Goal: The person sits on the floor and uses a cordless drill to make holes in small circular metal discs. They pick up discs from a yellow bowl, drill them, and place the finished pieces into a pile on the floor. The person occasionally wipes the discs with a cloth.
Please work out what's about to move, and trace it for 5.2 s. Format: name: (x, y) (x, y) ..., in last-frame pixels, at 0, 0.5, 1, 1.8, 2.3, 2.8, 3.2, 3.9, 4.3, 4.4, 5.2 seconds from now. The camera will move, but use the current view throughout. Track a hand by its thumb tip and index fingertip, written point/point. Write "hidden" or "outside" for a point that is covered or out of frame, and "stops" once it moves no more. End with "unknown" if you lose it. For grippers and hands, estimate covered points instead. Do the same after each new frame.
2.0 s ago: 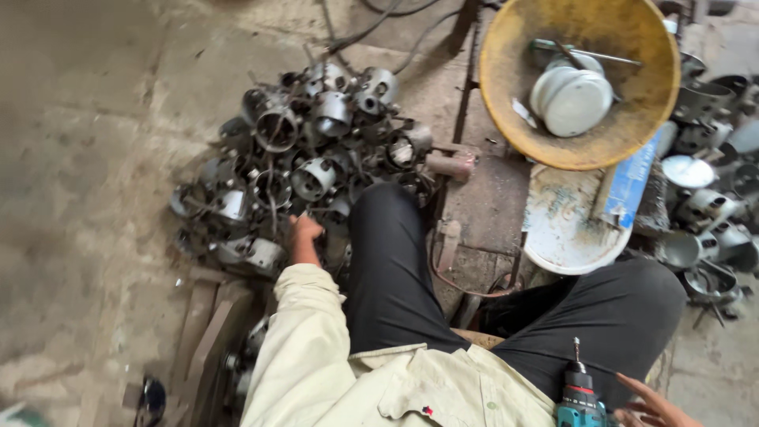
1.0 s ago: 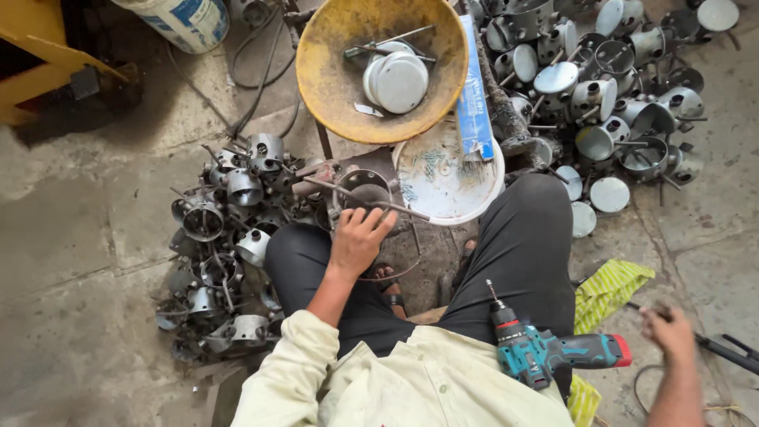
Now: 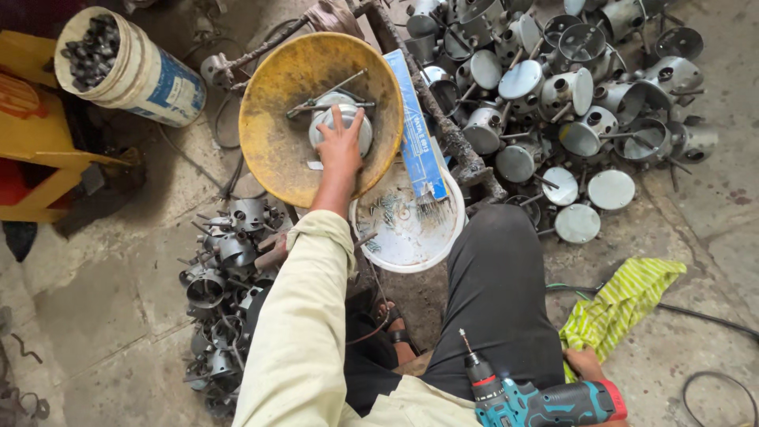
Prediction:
teal cordless drill: (522, 403) (522, 403) (522, 403) (522, 403) (522, 403) (522, 403) (522, 403) (521, 393) (508, 320) (502, 325) (461, 359)
yellow-green striped cloth: (617, 308) (665, 326) (658, 324) (406, 363) (391, 373) (543, 307) outside stops
round metal disc: (347, 132) (351, 117) (351, 188) (379, 220) (420, 238) (337, 246) (306, 218) (326, 246) stops
left hand: (354, 151)/(363, 108) (349, 141)/(327, 88) (306, 189)/(349, 157) (339, 215)/(387, 191) (409, 226)/(414, 228) (312, 257)/(306, 248) (282, 232)/(264, 232) (407, 210)/(407, 206) (421, 215)/(426, 205) (434, 261)/(440, 246) (315, 295)/(326, 288)
right hand: (560, 312)/(556, 314) (732, 314)/(722, 292) outside (407, 280)/(396, 258) (406, 280)/(386, 241) (601, 221)/(625, 179) (447, 240)/(444, 200) outside/(530, 354) (552, 333)/(536, 308) (549, 327)/(537, 300) (422, 390)/(416, 341)

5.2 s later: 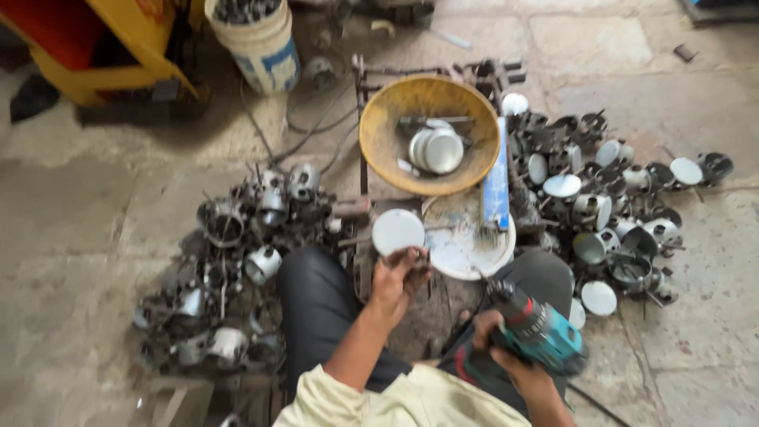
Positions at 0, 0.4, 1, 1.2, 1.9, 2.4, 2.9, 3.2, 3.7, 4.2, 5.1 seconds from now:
teal cordless drill: (536, 334) (463, 309) (454, 315) (464, 301) (508, 300) (504, 295) (504, 296) (483, 286) (456, 260) (439, 244) (430, 225)
metal cylinder housing with rod: (396, 246) (396, 246) (396, 246) (396, 246) (409, 239) (412, 237) (412, 241) stops
round metal disc: (398, 234) (398, 234) (398, 234) (398, 234) (411, 227) (413, 228) (414, 232) stops
left hand: (411, 253)/(419, 252) (391, 249)/(398, 247) (395, 247)/(401, 251) (402, 253)/(412, 257) (414, 257)/(400, 198) (415, 258)/(396, 197) (411, 263)/(398, 204) (407, 271)/(400, 214) (407, 273)/(402, 215) (409, 271)/(401, 214) (411, 269)/(399, 211)
right hand: (491, 357)/(486, 319) (434, 333)/(436, 295) (447, 328)/(448, 311) (453, 330)/(447, 299) (497, 326)/(497, 300) (489, 325)/(487, 299) (485, 326)/(487, 299) (468, 315)/(469, 301) (459, 291)/(466, 280) (460, 269)/(462, 252) (464, 250)/(467, 239)

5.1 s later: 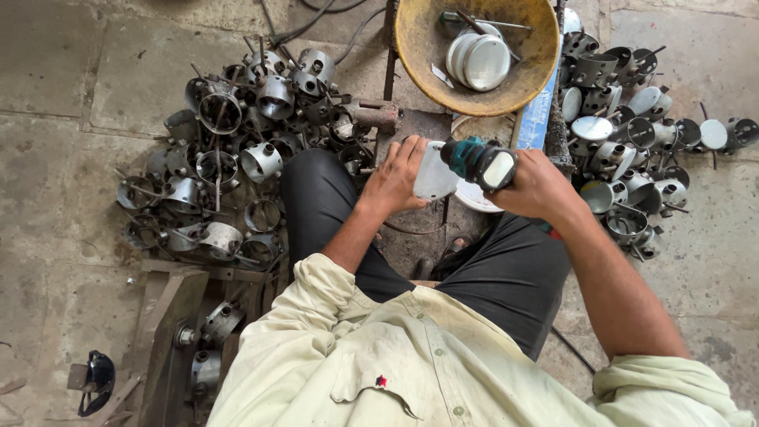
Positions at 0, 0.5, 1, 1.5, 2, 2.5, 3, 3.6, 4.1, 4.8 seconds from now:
teal cordless drill: (484, 164) (468, 122) (458, 108) (458, 104) (571, 131) (601, 273) (576, 281) (519, 287) (490, 307) (521, 284)
left hand: (421, 204)/(420, 137) (425, 198)/(418, 139) (425, 197)/(416, 139) (423, 196)/(413, 140) (426, 195)/(410, 123) (473, 191)/(473, 186) (495, 213)/(494, 210) (459, 211)/(464, 209) (459, 217)/(468, 216) (437, 200)/(414, 142)
right hand: (493, 195)/(498, 182) (481, 154)/(481, 137) (484, 139)/(479, 131) (478, 136)/(472, 132) (555, 175)/(554, 128) (577, 290)/(577, 262) (546, 298)/(553, 270) (491, 311)/(487, 270) (475, 303)/(484, 285) (494, 293)/(504, 272)

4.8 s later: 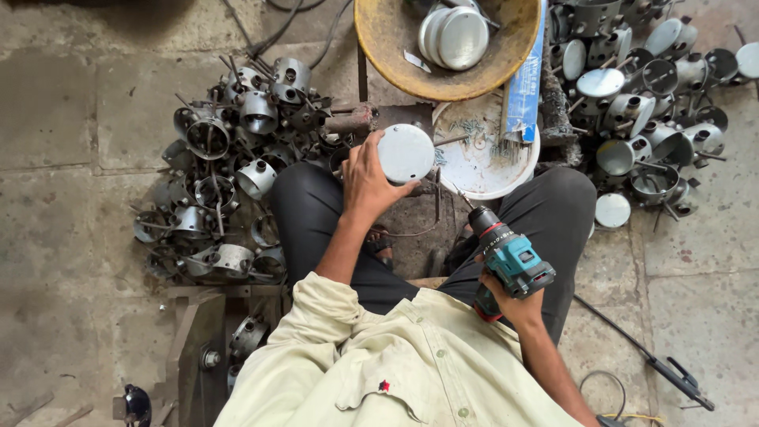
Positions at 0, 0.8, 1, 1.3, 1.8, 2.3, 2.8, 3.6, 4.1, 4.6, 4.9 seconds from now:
teal cordless drill: (511, 263) (504, 244) (498, 233) (496, 210) (479, 189) (459, 156) (450, 146) (484, 166) stops
left hand: (414, 187)/(379, 131) (414, 194)/(384, 136) (417, 193)/(384, 136) (419, 192)/(388, 141) (418, 187)/(389, 141) (420, 184)/(389, 139) (420, 184)/(392, 139) (419, 184)/(399, 142) stops
right hand: (484, 275)/(491, 253) (483, 260)/(483, 245) (492, 254)/(489, 230) (498, 233)/(496, 215) (503, 207)/(497, 197) (484, 176)/(489, 158) (475, 168)/(477, 152) (501, 191)/(496, 172) (489, 206)/(477, 189) stops

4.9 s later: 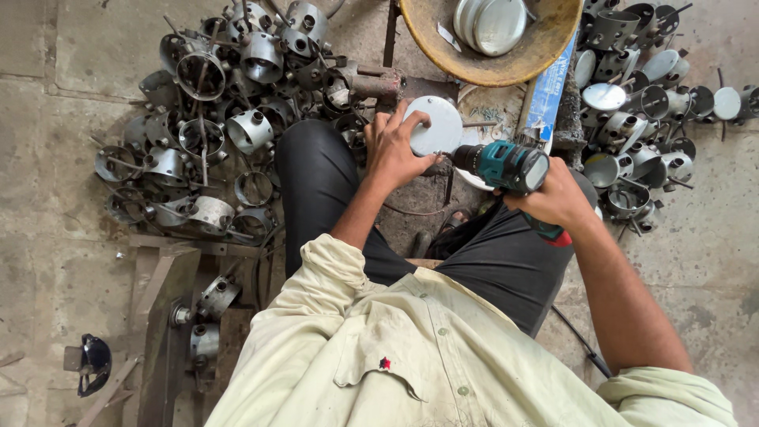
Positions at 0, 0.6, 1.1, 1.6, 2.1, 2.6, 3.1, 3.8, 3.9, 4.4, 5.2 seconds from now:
teal cordless drill: (510, 167) (505, 169) (490, 146) (487, 139) (483, 138) (478, 138) (476, 144) (505, 109) (496, 109) (494, 98) (467, 52)
left hand: (435, 163)/(427, 123) (434, 164)/(424, 111) (434, 165)/(424, 112) (435, 163)/(424, 111) (435, 164)/(425, 112) (434, 165)/(424, 112) (432, 163)/(424, 110) (433, 165)/(424, 113) (434, 165)/(424, 105) (433, 167)/(425, 100) (434, 163)/(415, 89)
right hand: (509, 200)/(501, 185) (508, 200)/(504, 175) (514, 172)/(520, 157) (510, 167)/(511, 147) (512, 161)/(510, 145) (507, 161)/(504, 144) (510, 164)/(514, 148) (523, 147)/(519, 123) (512, 137)/(512, 117) (495, 131)/(492, 106) (508, 89)/(502, 68)

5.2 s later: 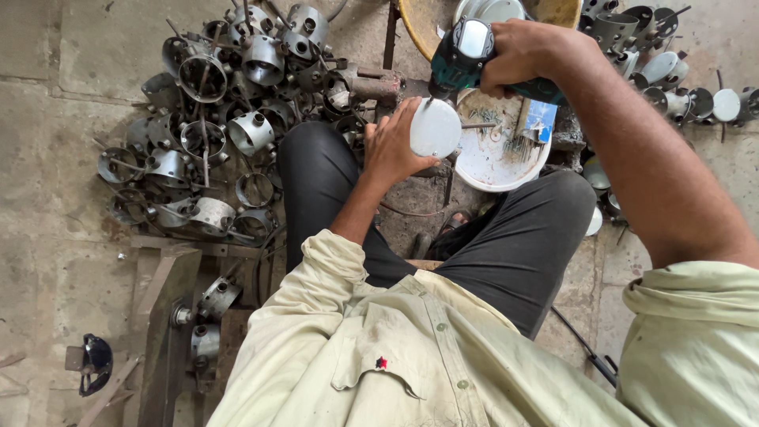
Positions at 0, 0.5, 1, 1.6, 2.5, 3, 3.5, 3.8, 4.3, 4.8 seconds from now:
teal cordless drill: (467, 57) (466, 62) (479, 75) (504, 143) (488, 145) (483, 145) (580, 255) (566, 256) (558, 253) (542, 274)
metal cylinder housing with rod: (432, 140) (431, 142) (430, 147) (431, 127) (428, 127) (427, 130) (429, 145) (548, 103) hidden hidden
round metal disc: (434, 128) (433, 129) (433, 135) (433, 115) (430, 114) (431, 117) (434, 123) (550, 87) hidden hidden
left hand: (436, 166)/(416, 94) (434, 168)/(418, 99) (434, 170)/(417, 100) (435, 152)/(440, 136) (432, 151)/(437, 126) (433, 152)/(421, 103) (438, 144)/(400, 106) (541, 110)/(515, 80) (536, 132)/(547, 95) (241, 202)/(225, 192)
right hand: (508, 91)/(502, 72) (497, 95)/(491, 76) (498, 107)/(499, 95) (514, 173)/(513, 151) (506, 170)/(508, 153) (520, 166)/(523, 154) (564, 268)/(578, 256) (559, 277)/(584, 245) (559, 281)/(579, 240) (544, 305)/(552, 255)

